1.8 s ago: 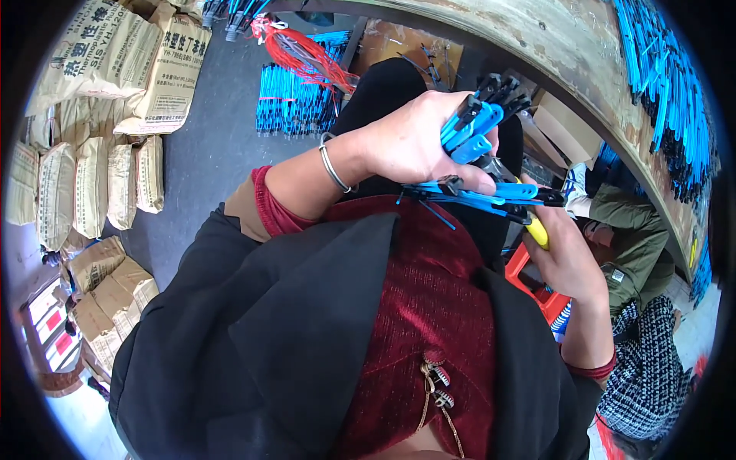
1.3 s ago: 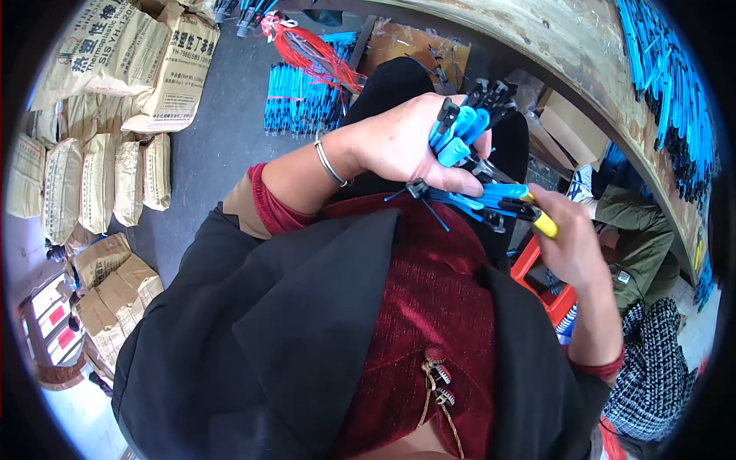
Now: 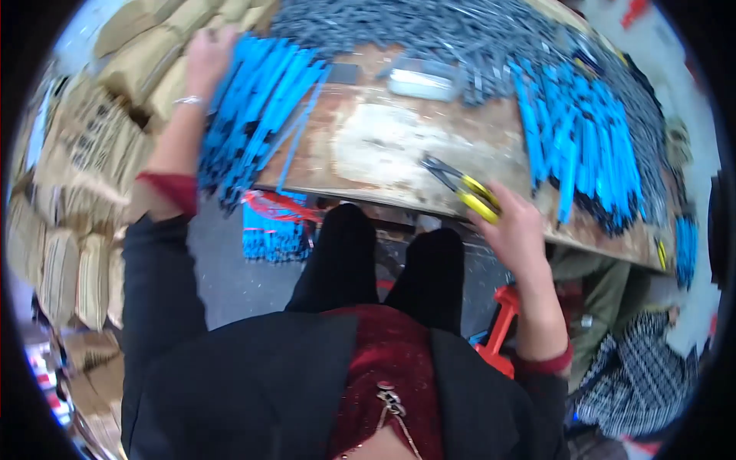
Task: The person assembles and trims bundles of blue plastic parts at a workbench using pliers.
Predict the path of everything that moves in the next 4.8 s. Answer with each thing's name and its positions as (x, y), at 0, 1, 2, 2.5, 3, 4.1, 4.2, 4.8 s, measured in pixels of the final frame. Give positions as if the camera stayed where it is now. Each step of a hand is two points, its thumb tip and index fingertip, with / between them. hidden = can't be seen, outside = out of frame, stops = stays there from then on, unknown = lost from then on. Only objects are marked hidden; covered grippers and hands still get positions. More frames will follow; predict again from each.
yellow-handled pliers: (460, 186) (442, 136) stops
bunch of hinged blue ribs: hidden (513, 85) (496, 122) (448, 148) (451, 144) (403, 169) (402, 170) (412, 173)
hinged blue rib with black joints: hidden hidden hidden hidden hidden (537, 70) (545, 63) (603, 24)
left hand: (235, 27)/(218, 38) (459, 234)/(474, 188) (459, 182)/(460, 160) (399, 78)/(415, 81) (415, 105)/(426, 91) (407, 152)/(417, 151) (404, 144)/(414, 143) (412, 125)/(424, 126)
right hand: (475, 214)/(490, 186) (519, 108)/(526, 110) (493, 101)/(503, 99) (456, 158)/(456, 156) (452, 149)/(455, 157) (531, 82)/(542, 74) (543, 73)/(554, 63) (600, 54)/(598, 32)

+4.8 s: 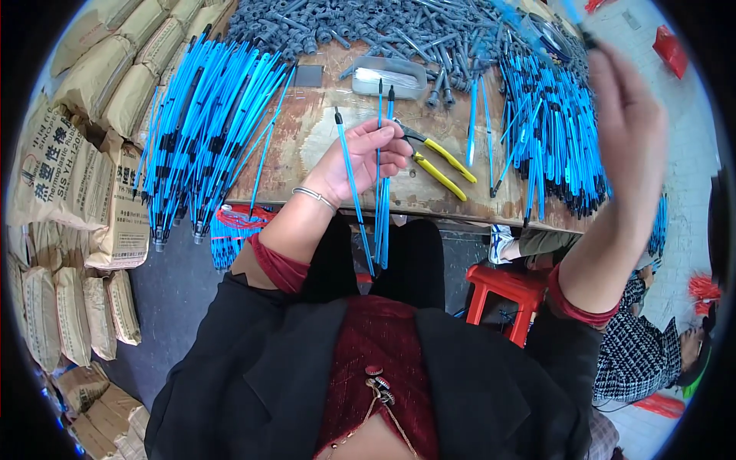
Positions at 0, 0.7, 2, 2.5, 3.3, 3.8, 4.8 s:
bunch of hinged blue ribs: (381, 178) (420, 190) (368, 189) (381, 179) (386, 173) (385, 187) (390, 183)
hinged blue rib with black joints: (581, 32) (517, 73) hidden hidden hidden hidden hidden
hinged blue rib with black joints: hidden hidden (500, 106) (426, 175) hidden hidden hidden
left hand: (377, 130)/(389, 130) (454, 146)/(449, 151) (358, 140)/(370, 136) (390, 153)/(393, 137) (387, 184)/(397, 170) (378, 201)/(384, 202) (379, 185)/(390, 187)
right hand: (575, 62)/(574, 38) (532, 90)/(535, 76) (489, 101)/(494, 98) (422, 180)/(431, 173) (446, 99)/(469, 86) (460, 105)/(463, 88) (544, 110)/(545, 110)

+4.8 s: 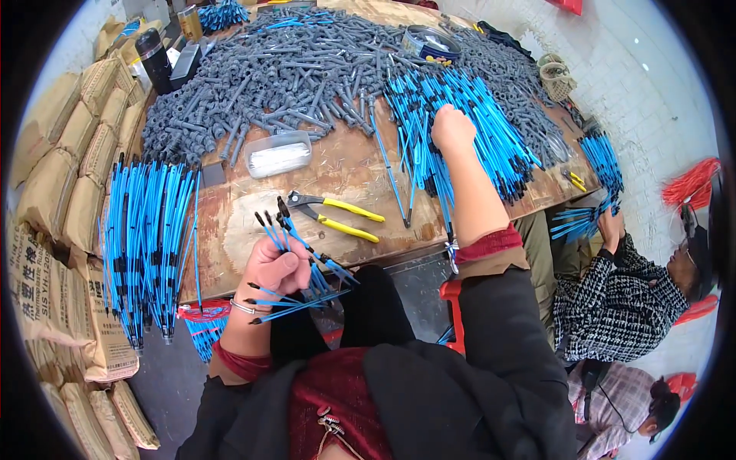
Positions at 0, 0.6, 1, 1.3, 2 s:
bunch of hinged blue ribs: (299, 253) (299, 260) (295, 250) (303, 238) (295, 283)
hinged blue rib with black joints: (440, 132) (445, 148) (350, 234) (338, 250) hidden
left hand: (290, 258)/(300, 256) (276, 225)/(285, 219) (270, 214)/(284, 207) (283, 209)/(292, 204) (287, 280)/(302, 274)
right hand: (444, 121)/(446, 120) (451, 111)/(455, 113) (347, 211)/(354, 215) (339, 246)/(347, 241) (440, 119)/(451, 120)

